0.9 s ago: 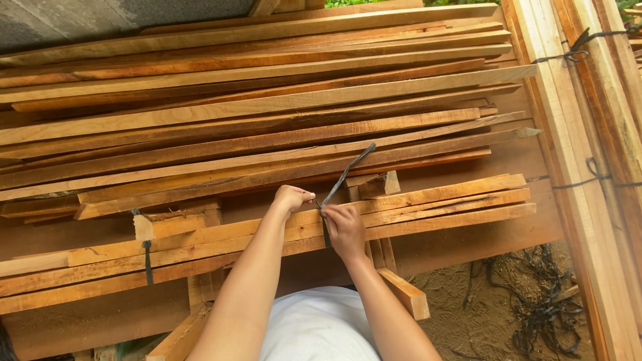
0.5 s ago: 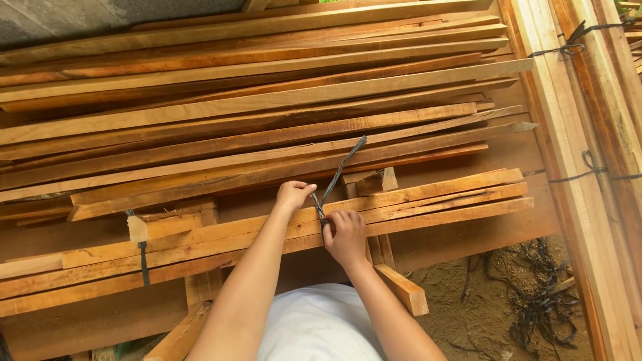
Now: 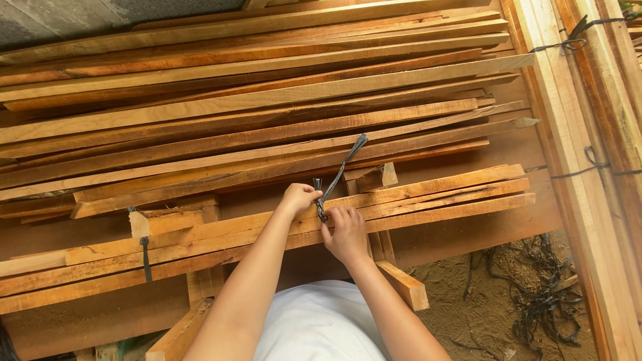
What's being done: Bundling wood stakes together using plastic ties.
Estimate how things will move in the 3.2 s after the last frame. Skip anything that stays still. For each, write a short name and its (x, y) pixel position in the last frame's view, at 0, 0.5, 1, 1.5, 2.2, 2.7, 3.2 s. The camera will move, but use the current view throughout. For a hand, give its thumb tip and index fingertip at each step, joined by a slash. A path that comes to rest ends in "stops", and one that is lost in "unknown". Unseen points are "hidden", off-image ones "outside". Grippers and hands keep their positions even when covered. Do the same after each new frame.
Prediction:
left hand: (322, 196)/(317, 194) (323, 195)/(317, 195) (324, 195)/(320, 196) (319, 189)/(317, 189) (313, 184)/(314, 187) (315, 185)/(314, 184) (325, 193)/(323, 193)
right hand: (324, 226)/(324, 217) (314, 221)/(324, 217) (320, 226)/(320, 223) (316, 214)/(320, 217) (309, 224)/(312, 219) (317, 186)/(319, 189) (319, 172)/(318, 182)

